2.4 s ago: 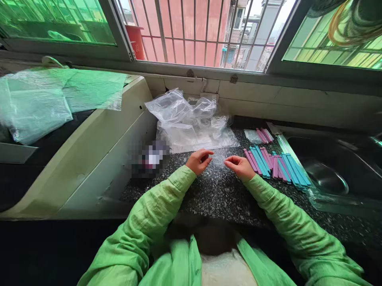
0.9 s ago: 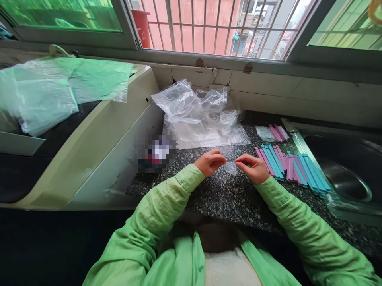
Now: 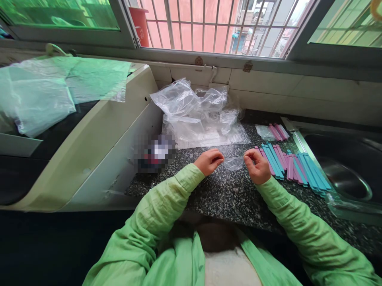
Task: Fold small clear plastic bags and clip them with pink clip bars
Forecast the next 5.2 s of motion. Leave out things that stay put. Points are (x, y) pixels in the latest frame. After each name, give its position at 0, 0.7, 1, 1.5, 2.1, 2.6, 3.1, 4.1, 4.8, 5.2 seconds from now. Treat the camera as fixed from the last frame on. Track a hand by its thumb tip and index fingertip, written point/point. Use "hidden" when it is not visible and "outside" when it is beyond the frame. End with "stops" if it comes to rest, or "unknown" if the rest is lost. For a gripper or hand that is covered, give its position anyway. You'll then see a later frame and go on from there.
small clear plastic bag: (234, 164) (233, 160) (230, 153) (230, 154) (231, 155) (234, 155) (233, 157) (230, 160) (226, 155) (226, 156)
left hand: (223, 160)/(223, 163) (224, 157)/(222, 159) (222, 152)/(219, 153) (223, 153)/(220, 155) (221, 153)/(218, 154) (223, 157)/(222, 157) (222, 159)/(225, 156) (227, 157)/(224, 159) (223, 151)/(219, 152) (225, 153)/(221, 154)
right hand: (245, 156)/(244, 158) (245, 153)/(243, 155) (242, 157)/(240, 157) (240, 158)/(240, 159) (245, 156)/(245, 159) (249, 155)/(250, 158) (245, 159)/(245, 161) (238, 162)/(238, 163) (234, 161)/(234, 158) (233, 162)/(234, 164)

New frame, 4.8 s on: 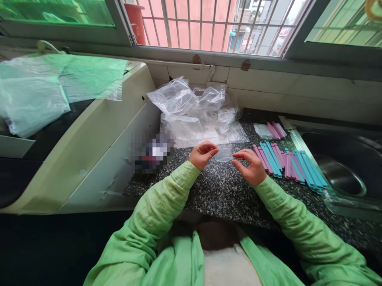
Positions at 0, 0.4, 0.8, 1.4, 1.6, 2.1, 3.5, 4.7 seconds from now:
small clear plastic bag: (224, 154) (225, 155) (226, 154) (226, 158) (225, 162) (223, 167) (227, 163) (228, 167)
left hand: (222, 150)/(218, 151) (224, 151)/(220, 153) (222, 149)/(218, 151) (218, 148)/(218, 149) (221, 153)/(220, 154) (222, 154)/(219, 156) (220, 152)/(218, 155) (226, 157)/(222, 159)
right hand: (233, 160)/(233, 157) (232, 160)/(233, 162) (235, 159)/(236, 162) (237, 162)/(237, 166) (236, 164)/(237, 169) (234, 166)/(236, 170) (239, 160)/(242, 166) (237, 162)/(238, 164)

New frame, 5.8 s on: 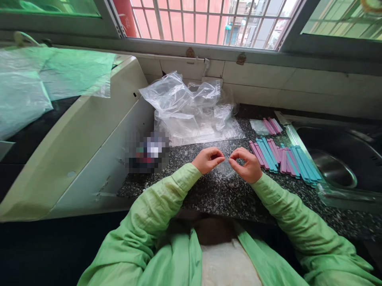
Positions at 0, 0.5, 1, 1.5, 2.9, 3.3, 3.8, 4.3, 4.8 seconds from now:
small clear plastic bag: (226, 164) (228, 165) (229, 165) (227, 158) (222, 164) (222, 159) (222, 161) (224, 162) (222, 157)
left hand: (226, 158)/(222, 161) (224, 159)/(221, 161) (226, 159)/(223, 161) (222, 151)/(217, 155) (222, 152)/(219, 157) (220, 148)/(214, 152) (218, 149)/(217, 151) (223, 155)/(219, 158) (221, 149)/(216, 154)

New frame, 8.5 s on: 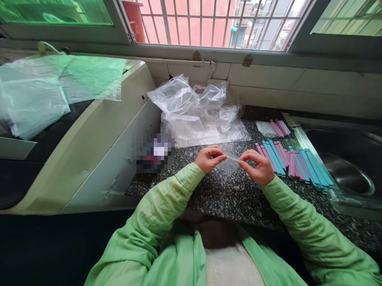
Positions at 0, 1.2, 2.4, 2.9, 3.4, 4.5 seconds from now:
left hand: (230, 156)/(225, 160) (234, 161)/(229, 164) (234, 162)/(230, 165) (235, 163)/(230, 165) (233, 162)/(232, 162) (230, 159)/(228, 160)

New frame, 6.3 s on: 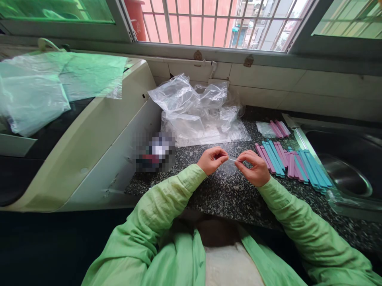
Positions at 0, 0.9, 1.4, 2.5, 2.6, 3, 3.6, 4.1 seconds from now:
small clear plastic bag: (231, 165) (231, 167) (231, 165) (231, 167) (230, 166) (227, 163) (226, 162) (223, 159)
left hand: (230, 157)/(226, 159) (230, 160)/(228, 162) (230, 158)/(227, 160) (231, 160)/(227, 163) (230, 159)/(227, 162) (230, 156)/(225, 159) (229, 156)/(225, 158) (226, 151)/(221, 154)

